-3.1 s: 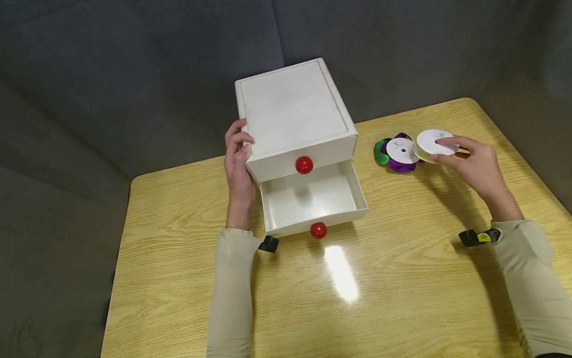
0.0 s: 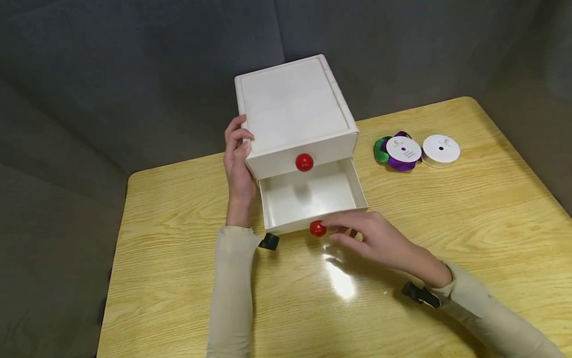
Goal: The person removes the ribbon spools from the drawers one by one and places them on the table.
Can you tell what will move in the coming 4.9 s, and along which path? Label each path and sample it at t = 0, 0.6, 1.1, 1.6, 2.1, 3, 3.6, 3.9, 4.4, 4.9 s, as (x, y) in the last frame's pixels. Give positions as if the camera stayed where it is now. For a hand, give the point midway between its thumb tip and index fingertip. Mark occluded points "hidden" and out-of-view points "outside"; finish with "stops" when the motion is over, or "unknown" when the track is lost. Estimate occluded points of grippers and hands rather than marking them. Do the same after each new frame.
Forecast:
white drawer with red knob: (312, 199) (313, 196) (311, 193) (310, 189) (307, 185) (305, 178) stops
right hand: (326, 227) (317, 221) (315, 215) (312, 206) (309, 195) (308, 183) (317, 203) (321, 204) (312, 200) (308, 197)

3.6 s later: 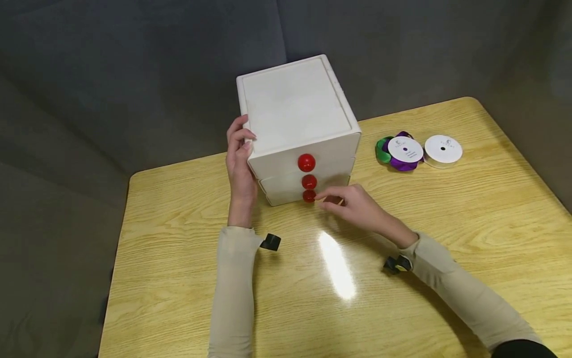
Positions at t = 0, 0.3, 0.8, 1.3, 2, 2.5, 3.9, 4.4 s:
white drawer with red knob: (307, 193) (307, 193) (307, 193) (307, 194) (308, 193) (307, 194) (312, 206) (314, 212)
right hand: (319, 203) (322, 204) (314, 200) (309, 197) (309, 198) (306, 198) (313, 221) (316, 235)

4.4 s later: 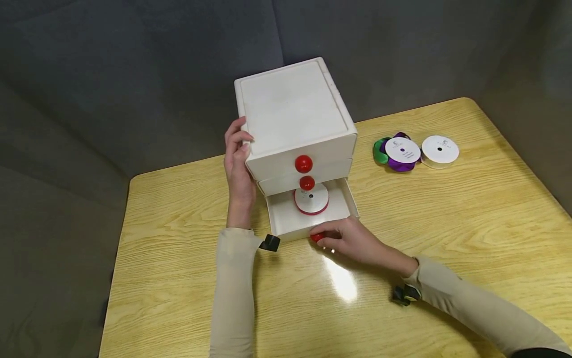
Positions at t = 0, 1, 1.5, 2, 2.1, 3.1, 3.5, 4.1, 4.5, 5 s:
white spool of red ribbon: (311, 198) (311, 198) (311, 198) (313, 210) (313, 209) (306, 218) (310, 216) (337, 196) (359, 184) (383, 172)
right hand: (314, 236) (319, 248) (320, 208) (314, 216) (314, 216) (306, 224) (311, 221) (336, 203) (355, 190) (376, 178)

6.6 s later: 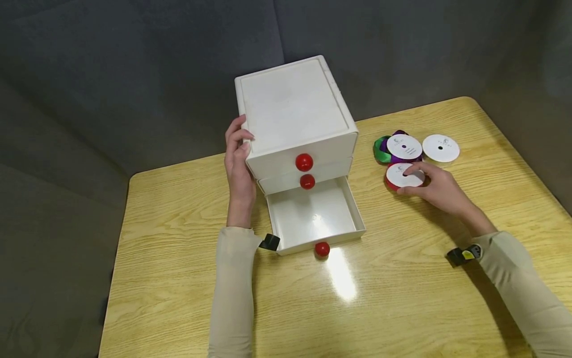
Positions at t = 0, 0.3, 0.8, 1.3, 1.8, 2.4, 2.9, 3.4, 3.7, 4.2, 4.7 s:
white drawer with red knob: (316, 217) (316, 217) (316, 217) (316, 217) (316, 217) (315, 217) (315, 216) (313, 210) (312, 207) (311, 202) (308, 198)
right hand: (396, 184) (396, 187) (386, 187) (352, 224) (330, 248) (317, 249) (318, 244) (317, 231) (315, 225) (312, 215) (307, 205)

